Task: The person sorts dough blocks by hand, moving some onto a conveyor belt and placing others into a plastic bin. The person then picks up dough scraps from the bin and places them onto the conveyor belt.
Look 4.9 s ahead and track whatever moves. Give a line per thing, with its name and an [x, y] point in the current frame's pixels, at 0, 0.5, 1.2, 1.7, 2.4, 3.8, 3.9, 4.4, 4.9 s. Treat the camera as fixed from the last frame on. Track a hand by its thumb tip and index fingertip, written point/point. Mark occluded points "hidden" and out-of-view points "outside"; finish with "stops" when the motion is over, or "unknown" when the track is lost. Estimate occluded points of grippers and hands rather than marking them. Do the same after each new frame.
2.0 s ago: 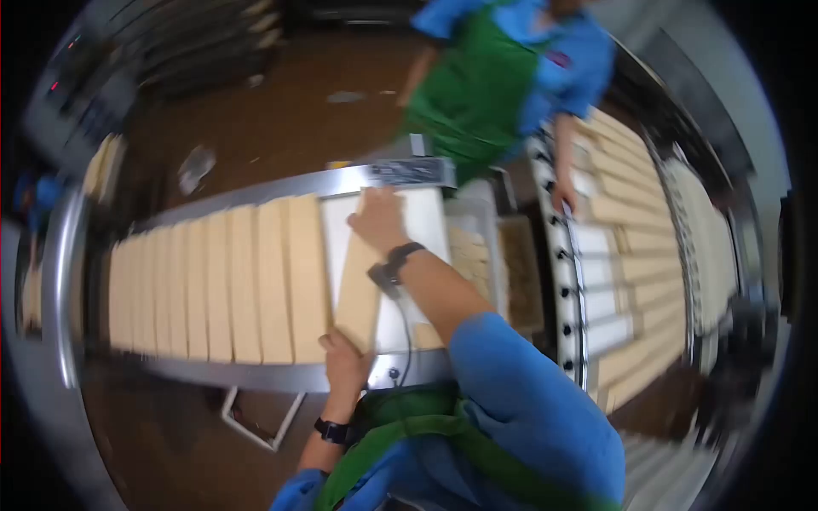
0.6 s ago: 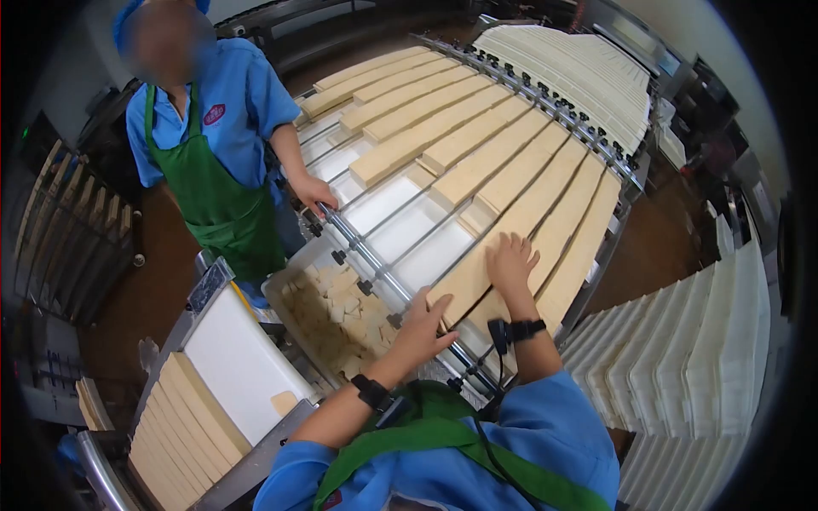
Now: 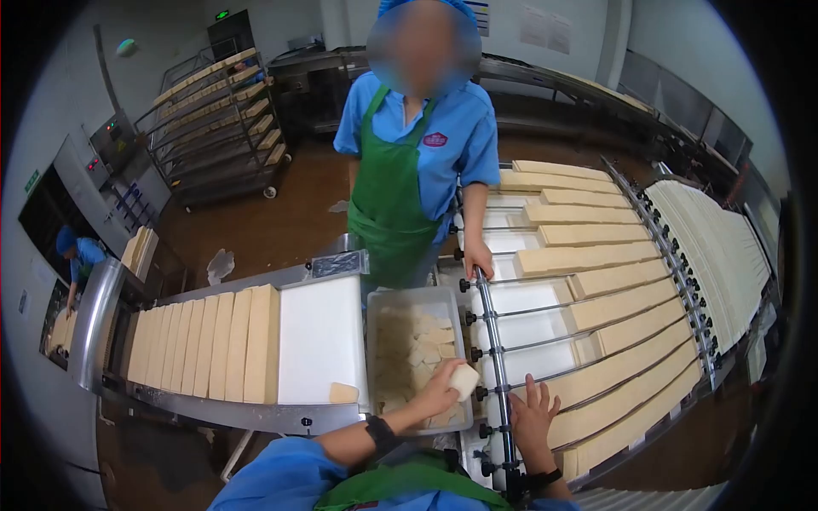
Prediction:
long beige dough block: [261, 345] [261, 345] [271, 344] [286, 343] [436, 323] [565, 288] [557, 288] [548, 291] [548, 291]
left hand: [454, 391]/[464, 362] [303, 388]/[280, 371] [282, 395]/[255, 384] [287, 397]/[264, 376] [384, 354]/[374, 317] [463, 299]/[471, 276] [456, 313]/[462, 292] [370, 381]/[374, 373] [307, 400]/[311, 396]
right hand: [514, 410]/[511, 398] [482, 395]/[510, 365] [276, 319]/[281, 297] [286, 301]/[304, 281] [485, 291]/[517, 293] [489, 289]/[492, 277] [486, 289]/[487, 280] [481, 292]/[481, 283] [489, 291]/[492, 286]

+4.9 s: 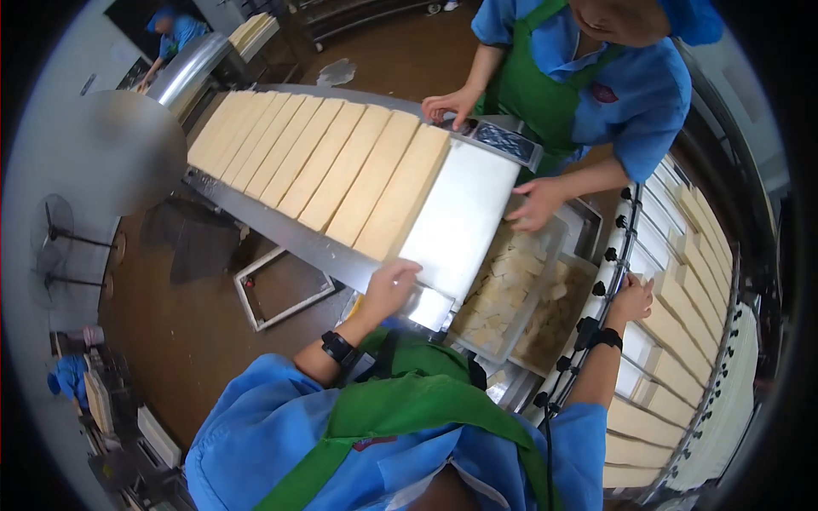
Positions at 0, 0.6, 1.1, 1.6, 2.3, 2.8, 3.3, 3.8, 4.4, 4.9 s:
long beige dough block: [373, 179] [373, 179] [389, 188] [419, 197] [585, 332] [609, 368] [623, 380] [628, 379] [637, 385] [637, 385]
long beige dough block: [345, 169] [345, 169] [345, 169] [345, 169] [345, 169] [345, 169] [345, 169] [345, 169] [399, 186] [402, 198]
small square dough scrap: hidden hidden hidden hidden hidden [592, 350] [600, 358] [552, 317] hidden hidden
left hand: [410, 275]/[416, 272] [350, 241]/[336, 223] [366, 244]/[343, 224] [376, 250]/[363, 211] [542, 322]/[576, 290] [582, 366]/[610, 338] [592, 367]/[614, 347] [530, 297]/[537, 269] [375, 248]/[348, 220] [379, 261]/[356, 232]
right hand: [627, 279]/[630, 276] [518, 240]/[521, 229] [392, 144]/[409, 124] [444, 148]/[479, 142] [636, 357]/[636, 377] [648, 381]/[643, 389] [652, 388]/[656, 398] [632, 354]/[647, 359] [444, 198]/[462, 174] [407, 144]/[433, 127]

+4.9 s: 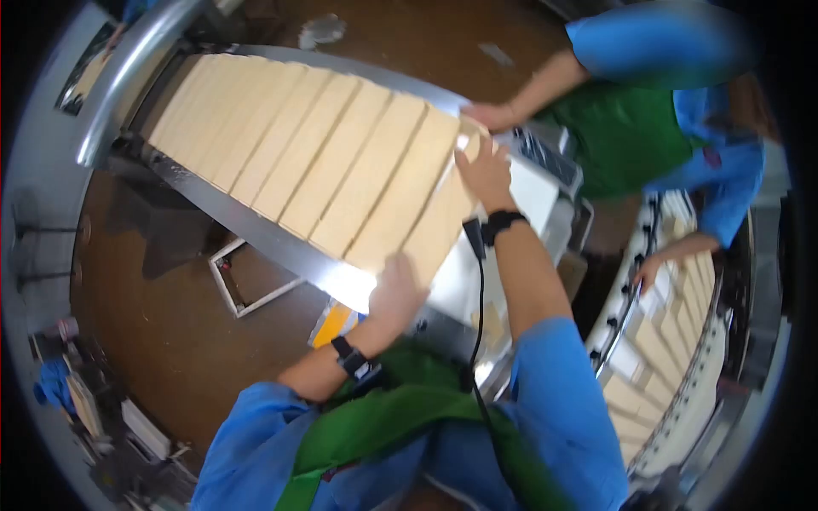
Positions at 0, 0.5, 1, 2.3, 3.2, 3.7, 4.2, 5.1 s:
long beige dough block: [441, 217] [540, 273] [633, 356] [646, 401] [646, 401] [646, 401] [646, 401] hidden
left hand: [425, 301]/[400, 268] [485, 309]/[486, 265] [611, 348]/[634, 323] [605, 345]/[617, 327] [507, 357]/[508, 352] [509, 345]/[523, 350] [517, 360]/[505, 351] [375, 264]/[358, 250]
right hand: [457, 157]/[486, 138] [576, 250]/[602, 261] [645, 361]/[640, 369] [643, 392]/[640, 406] [574, 363]/[602, 346] [576, 358]/[600, 344] [579, 356]/[602, 343] [565, 343]/[570, 333]

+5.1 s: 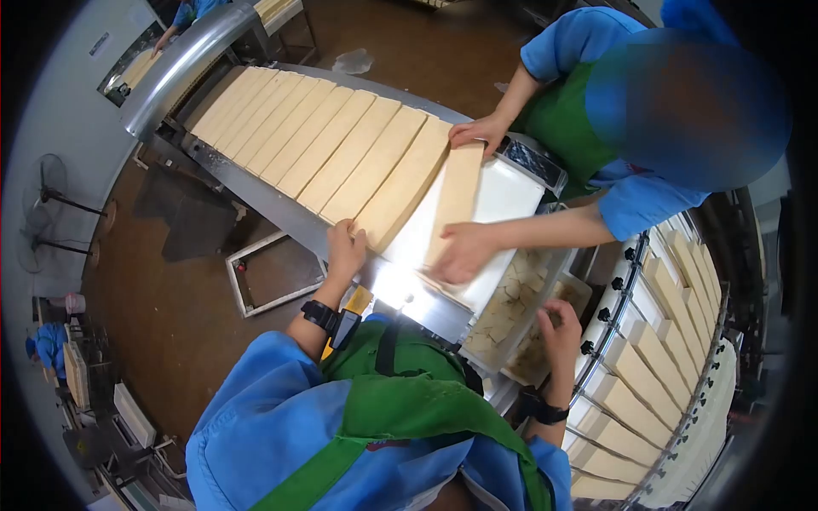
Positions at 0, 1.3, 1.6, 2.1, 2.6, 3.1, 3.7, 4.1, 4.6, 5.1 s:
long beige dough block: [404, 185] [472, 211] [540, 279] [543, 483] [553, 489] [563, 494] outside [579, 510] [588, 499] [588, 499]
small square dough scrap: hidden hidden hidden hidden hidden hidden [519, 483] [544, 394] hidden hidden
left hand: [363, 233]/[350, 221] [414, 257]/[411, 218] [462, 282]/[480, 245] [494, 459]/[490, 483] [504, 472]/[506, 485] [506, 475]/[510, 489] [517, 481]/[520, 481] [540, 392]/[554, 392] [491, 345]/[500, 343] [494, 341]/[495, 339]
right hand: [541, 313]/[547, 305] [499, 186]/[533, 185] [570, 273]/[596, 294] [562, 482]/[555, 487] [566, 482]/[570, 485] [567, 483]/[572, 497] [516, 484]/[540, 488] [513, 477]/[521, 476] stops

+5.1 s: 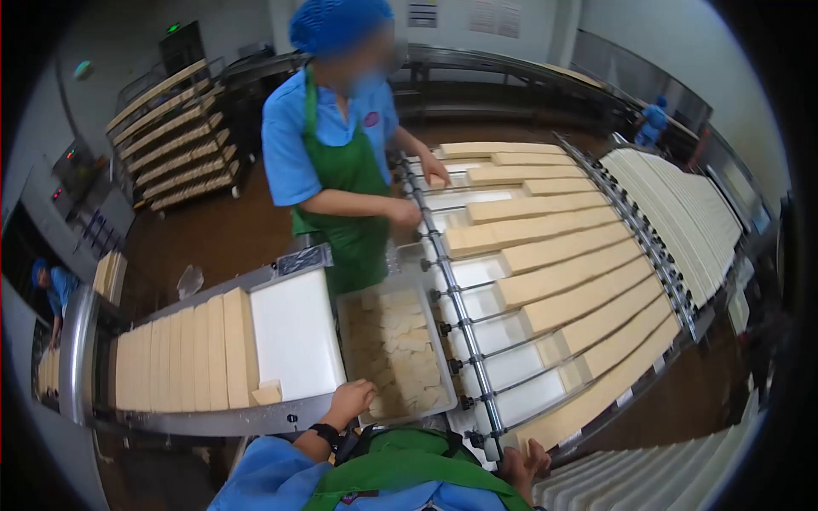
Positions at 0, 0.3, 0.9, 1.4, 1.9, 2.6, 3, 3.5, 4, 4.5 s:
long beige dough block: [202, 358] [202, 358] [202, 358] [202, 358] [202, 358] [202, 358] [202, 358] [214, 342] [237, 335] [343, 326]
left hand: [373, 393]/[374, 390] [372, 392]/[373, 390] [372, 394]/[375, 391] [370, 393]/[375, 390] [372, 394]/[376, 391] [287, 401]/[286, 394] [254, 394]/[232, 393] [259, 392]/[238, 387] [266, 391]/[245, 377] [309, 371]/[295, 340]
right hand: [506, 456]/[508, 454] [504, 456]/[508, 450] [507, 455]/[506, 450] [509, 450]/[508, 440] [507, 444]/[507, 437] [421, 397]/[422, 395] [307, 375]/[304, 372] [244, 320]/[246, 299] [263, 299]/[277, 277] [384, 300]/[417, 295]

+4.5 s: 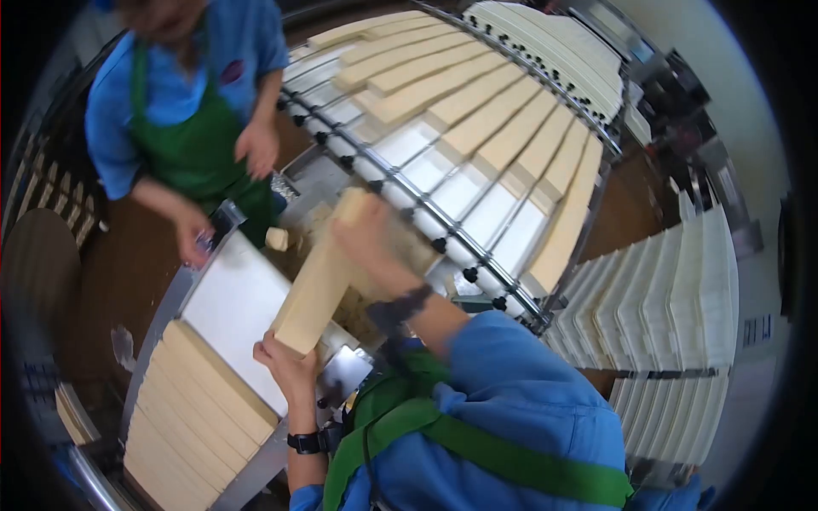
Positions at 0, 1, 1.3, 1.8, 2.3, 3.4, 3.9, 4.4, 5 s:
long beige dough block: [323, 275] [527, 238] [534, 231] [555, 207] [541, 212] stops
long beige dough block: [207, 402] [207, 402] [207, 402] [207, 402] [207, 402] [207, 402] [207, 402] [240, 354] [275, 303]
small square dough scrap: hidden [503, 281] [515, 272] [460, 263] hidden hidden hidden hidden hidden
left hand: [308, 348]/[272, 328] [509, 293]/[512, 257] [515, 284]/[522, 250] [453, 276]/[454, 239] [322, 334]/[284, 323] [333, 329]/[333, 325] [276, 413]/[252, 422] [281, 404]/[255, 414] [286, 365]/[249, 364]
right hand: [336, 221]/[366, 197] [541, 202]/[546, 197] [545, 197]/[553, 186] [517, 271]/[510, 258] [499, 269]/[497, 256] [494, 258]/[504, 228] [321, 293]/[307, 265] [186, 341]/[175, 317] [257, 260]/[278, 223]

